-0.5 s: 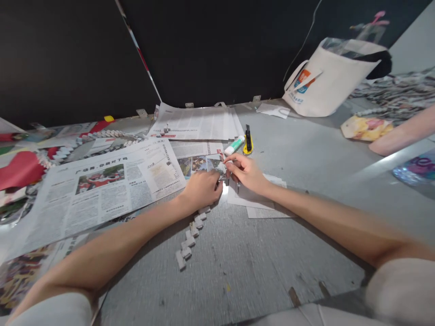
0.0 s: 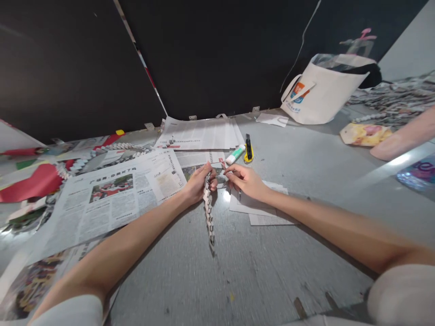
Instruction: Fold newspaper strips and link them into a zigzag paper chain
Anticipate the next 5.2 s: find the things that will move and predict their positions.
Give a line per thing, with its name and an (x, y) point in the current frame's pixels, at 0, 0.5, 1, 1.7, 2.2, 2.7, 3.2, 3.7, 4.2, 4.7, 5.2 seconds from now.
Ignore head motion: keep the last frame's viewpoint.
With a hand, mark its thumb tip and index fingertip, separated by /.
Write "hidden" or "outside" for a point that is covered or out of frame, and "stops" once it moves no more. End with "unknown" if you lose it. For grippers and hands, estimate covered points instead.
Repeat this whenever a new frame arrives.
zigzag newspaper chain: (209, 213) (211, 206) (203, 212) (215, 201) (221, 206) (225, 209) (227, 209) (226, 211) (225, 214) (226, 213) (224, 216)
left hand: (215, 161)/(212, 174) (214, 172)/(220, 172) (210, 191)/(220, 178) (211, 168)/(219, 167) (220, 171)/(221, 170) (223, 176)/(223, 171) (225, 176)/(220, 171) (225, 177)/(221, 173) stops
right hand: (225, 175)/(225, 176) (225, 178)/(224, 174) (225, 178)/(229, 177) (228, 173)/(232, 181) (226, 183)/(227, 185) (227, 181)/(226, 181) (228, 178)/(227, 179) (229, 175)/(230, 181) (233, 171)/(237, 180) (232, 169)/(235, 178) (229, 175)/(229, 178)

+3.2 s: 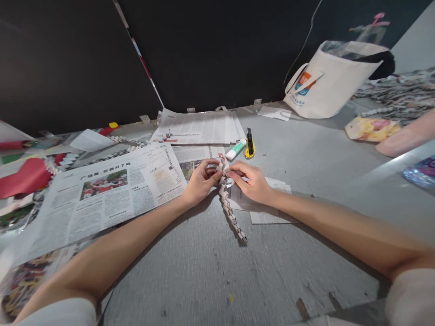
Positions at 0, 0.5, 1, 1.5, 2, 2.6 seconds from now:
right hand: (228, 174)/(227, 175) (229, 172)/(230, 177) (233, 168)/(238, 177) (232, 165)/(235, 174) (229, 171)/(228, 175) (228, 170)/(233, 176)

